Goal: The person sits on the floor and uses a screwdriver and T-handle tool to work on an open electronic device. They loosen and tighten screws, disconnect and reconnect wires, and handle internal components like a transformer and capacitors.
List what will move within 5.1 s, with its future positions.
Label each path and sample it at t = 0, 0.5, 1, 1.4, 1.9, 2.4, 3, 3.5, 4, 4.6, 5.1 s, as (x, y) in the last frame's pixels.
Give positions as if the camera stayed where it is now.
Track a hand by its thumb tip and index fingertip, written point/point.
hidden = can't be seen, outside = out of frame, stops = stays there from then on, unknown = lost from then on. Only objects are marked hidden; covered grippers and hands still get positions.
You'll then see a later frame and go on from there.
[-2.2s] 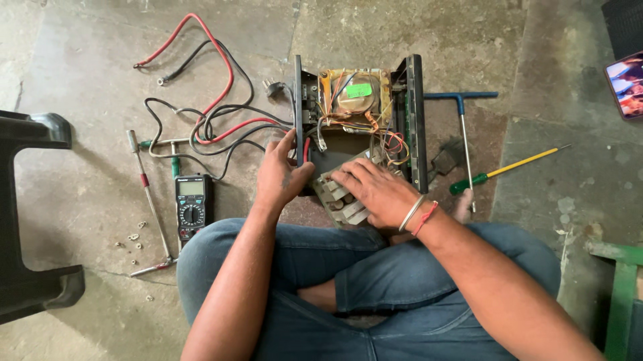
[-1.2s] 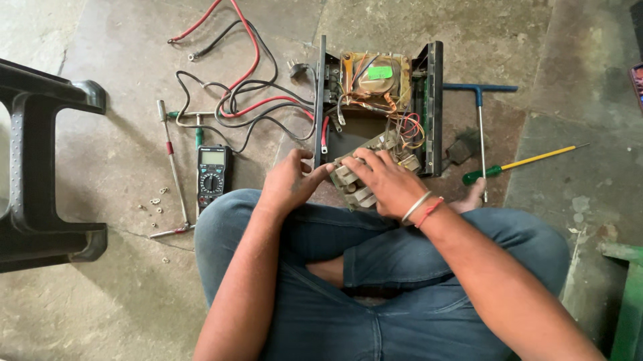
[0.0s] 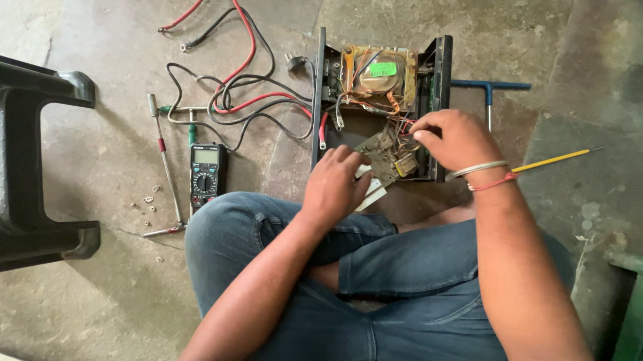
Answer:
left hand: (369, 175)/(364, 161) (388, 198)/(367, 141) (387, 203)/(364, 140) (387, 202)/(367, 142) (387, 199)/(369, 142) (382, 191)/(370, 141) (385, 198)/(371, 140) (386, 197)/(372, 141) (386, 194)/(371, 141) (382, 193)/(370, 141) (381, 191)/(373, 144)
right hand: (416, 134)/(415, 128) (392, 156)/(393, 153) (431, 137)/(431, 133) (392, 149)/(394, 147) (393, 153)/(398, 159) (393, 154)/(394, 149) (394, 159)/(398, 150) (390, 160)/(399, 148) (390, 161)/(397, 148) (390, 161)/(391, 150) (392, 172)/(388, 163)

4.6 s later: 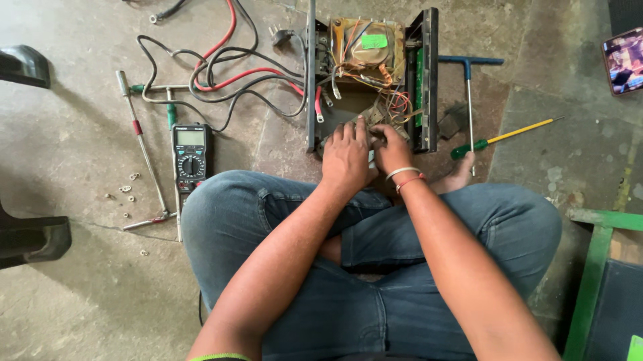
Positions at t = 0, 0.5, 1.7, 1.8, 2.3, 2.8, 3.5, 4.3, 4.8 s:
circuit board with metal heat sinks: (369, 137) (368, 138) (377, 138) (375, 139) (360, 142) (354, 139) stops
left hand: (371, 167)/(359, 115) (370, 165)/(362, 118) (370, 128)/(371, 116) (371, 126)/(373, 118) (356, 122)/(358, 121) (346, 124)/(343, 119) (346, 108)/(340, 108) stops
right hand: (374, 138)/(373, 128) (379, 146)/(374, 139) (419, 113)/(421, 112) (418, 113)/(419, 112) (413, 112)/(413, 111) (411, 112)/(411, 110) stops

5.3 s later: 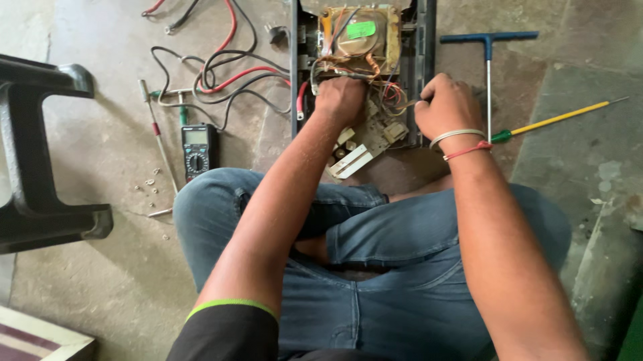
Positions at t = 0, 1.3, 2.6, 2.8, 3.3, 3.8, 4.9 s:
left hand: (355, 97)/(355, 96) (356, 107)/(355, 109) (355, 107)/(355, 109) (359, 112)/(355, 117) (363, 121)/(365, 119) (360, 127)/(352, 111) (371, 152)/(358, 112)
right hand: (423, 102)/(427, 98) (420, 101)/(426, 102) (422, 102)/(428, 102) (422, 101)/(428, 101) (422, 101)/(428, 101) (423, 95)/(434, 92) (413, 98)/(412, 98)

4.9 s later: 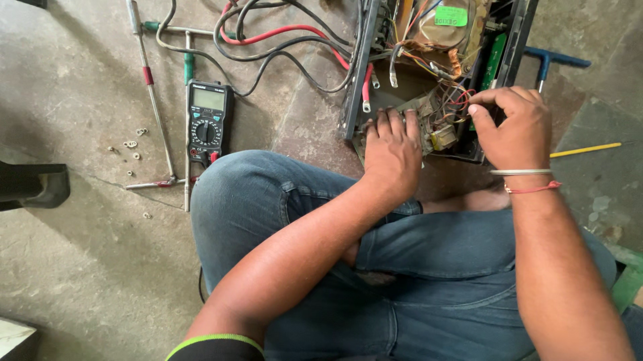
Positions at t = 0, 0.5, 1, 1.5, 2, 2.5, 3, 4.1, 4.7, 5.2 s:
left hand: (408, 154)/(403, 107) (407, 158)/(406, 111) (413, 171)/(429, 119) (416, 177)/(418, 141) (419, 178)/(418, 142) (419, 177)/(418, 139) (418, 164)/(421, 131) (418, 175)/(420, 136) (420, 177)/(424, 128) (420, 160)/(418, 143)
right hand: (476, 109)/(476, 108) (486, 106)/(486, 102) (446, 157)/(444, 150) (441, 140)/(444, 134) (437, 125)/(432, 121) (437, 119)/(437, 128) (428, 119)/(438, 123) (427, 121)/(435, 122) (430, 119)/(439, 122) (435, 119)/(441, 118)

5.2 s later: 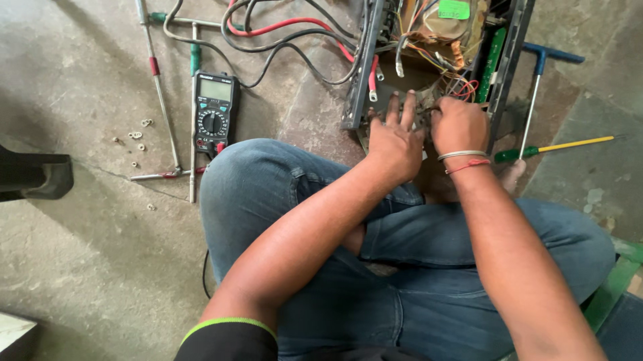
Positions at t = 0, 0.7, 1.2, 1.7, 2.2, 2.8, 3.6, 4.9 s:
yellow screwdriver shaft: (578, 143) (578, 143) (578, 143) (577, 141) (620, 174) (625, 235) (630, 198) (458, 185)
green screwdriver handle: (514, 154) (514, 154) (512, 154) (510, 154) (533, 151) (541, 164) (523, 172) (523, 172)
right hand: (431, 111)/(436, 111) (428, 115)/(428, 113) (470, 117)/(476, 113) (538, 169)/(544, 145) (560, 165)/(562, 158) (563, 188)/(579, 206) (603, 192)/(610, 166) (451, 165)/(450, 170)

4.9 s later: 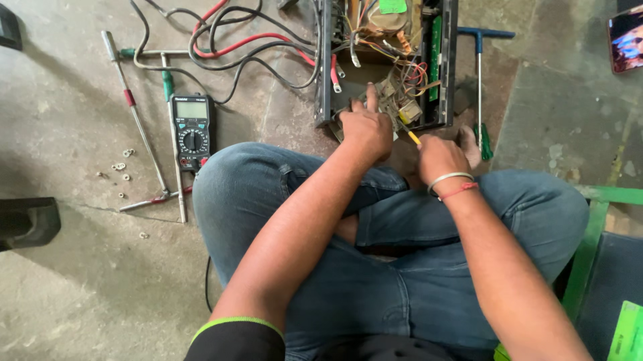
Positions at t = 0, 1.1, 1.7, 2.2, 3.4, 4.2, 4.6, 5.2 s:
yellow screwdriver shaft: (432, 160) (443, 188) (418, 189) (413, 191) (409, 190) (403, 189) (396, 188) (396, 190)
right hand: (422, 144)/(422, 149) (413, 153)/(417, 163) (402, 154)/(402, 159) (399, 152)/(397, 157) (396, 148)/(395, 158) (394, 149)/(394, 152) (393, 147)/(395, 157) (389, 150)/(390, 157)

